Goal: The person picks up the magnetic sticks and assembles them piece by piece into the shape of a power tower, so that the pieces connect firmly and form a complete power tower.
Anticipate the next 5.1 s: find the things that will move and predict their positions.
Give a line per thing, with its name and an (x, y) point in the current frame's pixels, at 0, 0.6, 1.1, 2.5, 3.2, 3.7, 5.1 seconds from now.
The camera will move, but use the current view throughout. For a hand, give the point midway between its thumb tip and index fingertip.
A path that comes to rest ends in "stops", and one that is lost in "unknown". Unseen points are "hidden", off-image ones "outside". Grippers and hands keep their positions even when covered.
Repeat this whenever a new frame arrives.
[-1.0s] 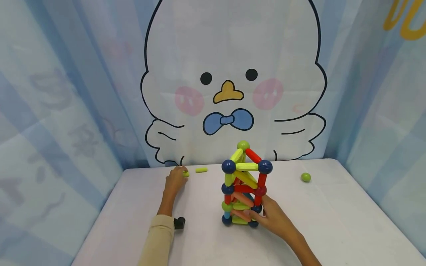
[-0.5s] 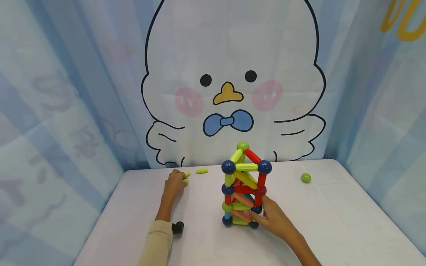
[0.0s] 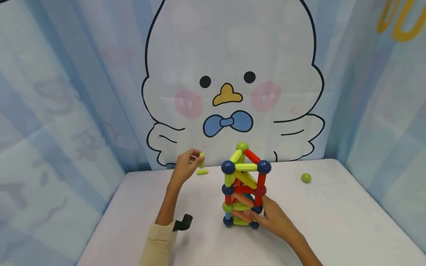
short lime green magnetic stick: (202, 160) (241, 135) (243, 135) stops
short lime green magnetic stick: (186, 176) (186, 176) (186, 176) (186, 178) (208, 147) (227, 153) (223, 154)
left hand: (204, 156) (242, 129) (247, 131) (187, 177) (210, 148) (229, 153) (211, 173)

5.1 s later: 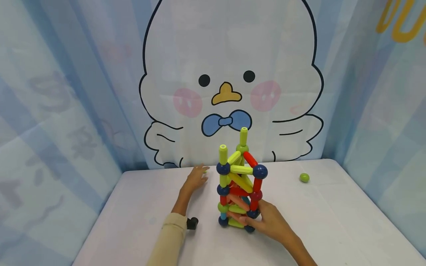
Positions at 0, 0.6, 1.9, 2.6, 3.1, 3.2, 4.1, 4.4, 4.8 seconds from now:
short lime green magnetic stick: (244, 137) (242, 144) (240, 145) stops
short lime green magnetic stick: (223, 154) (208, 151) stops
short lime green magnetic stick: hidden (202, 177) (227, 167) stops
multicolored magnetic stick tower: (240, 191) (227, 195) stops
green magnetic ball: (304, 178) (304, 178) (304, 178) (304, 178) (289, 166) (286, 164) (245, 131) (243, 132) (239, 132)
left hand: (209, 172) (201, 178) (229, 167) (225, 166) (201, 146) (204, 147) (209, 151) stops
right hand: (244, 208) (236, 213) (231, 213) (262, 194) (298, 179) (299, 180) (246, 131) (243, 136) (239, 147)

